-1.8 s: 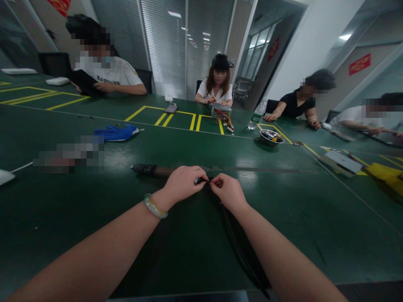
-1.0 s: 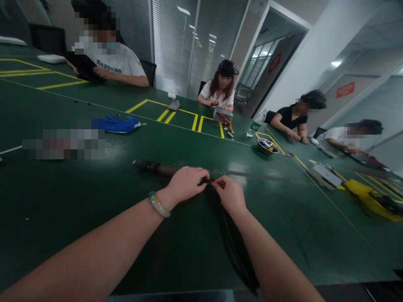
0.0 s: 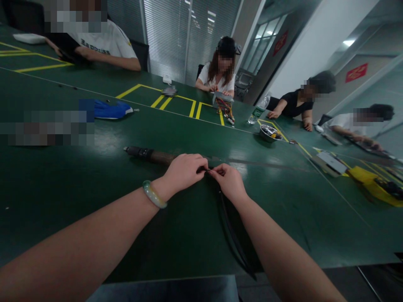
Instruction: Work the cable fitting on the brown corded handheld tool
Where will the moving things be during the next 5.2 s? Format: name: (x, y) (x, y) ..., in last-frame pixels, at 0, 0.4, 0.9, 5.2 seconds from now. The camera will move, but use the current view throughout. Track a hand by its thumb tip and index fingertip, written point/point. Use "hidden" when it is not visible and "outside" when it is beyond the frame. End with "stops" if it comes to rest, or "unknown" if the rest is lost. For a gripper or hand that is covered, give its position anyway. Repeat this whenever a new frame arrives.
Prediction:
brown corded handheld tool: (167, 159) (167, 159) (173, 158) (168, 170)
left hand: (204, 171)/(206, 170) (204, 171)/(206, 169) (205, 169)/(215, 166) outside
right hand: (211, 171)/(212, 173) (210, 170)/(212, 171) (217, 166)/(218, 168) (213, 185)/(217, 182)

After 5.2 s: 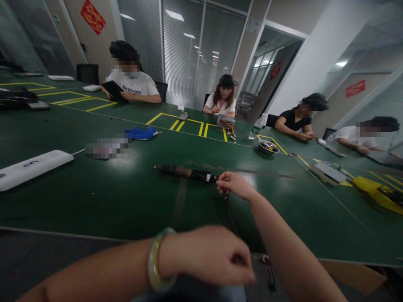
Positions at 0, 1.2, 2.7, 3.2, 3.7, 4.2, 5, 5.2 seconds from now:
brown corded handheld tool: (186, 173) (185, 172) (184, 173) (184, 173) (184, 173) (188, 173) (281, 194) (306, 200)
left hand: (244, 262)/(240, 256) (213, 181)/(214, 179) (215, 181)/(215, 179) (214, 181)/(213, 180) (214, 181)/(214, 177) (219, 189)/(223, 189) (217, 196)/(219, 198) (217, 196)/(219, 199)
right hand: (216, 183)/(220, 182) (221, 185)/(221, 184) (219, 183)/(221, 184) (217, 181)/(220, 184) (217, 181)/(215, 178) (222, 176)/(220, 175) unknown

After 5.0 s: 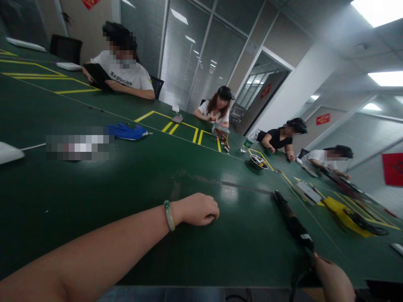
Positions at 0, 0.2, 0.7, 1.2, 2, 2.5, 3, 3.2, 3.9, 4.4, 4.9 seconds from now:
brown corded handheld tool: (271, 214) (293, 221) (290, 220) (277, 215) (182, 182) (178, 178) (181, 175) (180, 175) stops
left hand: (213, 218)/(216, 220) (213, 218)/(216, 221) (213, 218)/(216, 221) (215, 217)/(226, 214) (200, 196)/(205, 180) (191, 190)/(197, 180) (203, 189)/(206, 184) (203, 187)/(206, 184) (204, 187)/(205, 186) stops

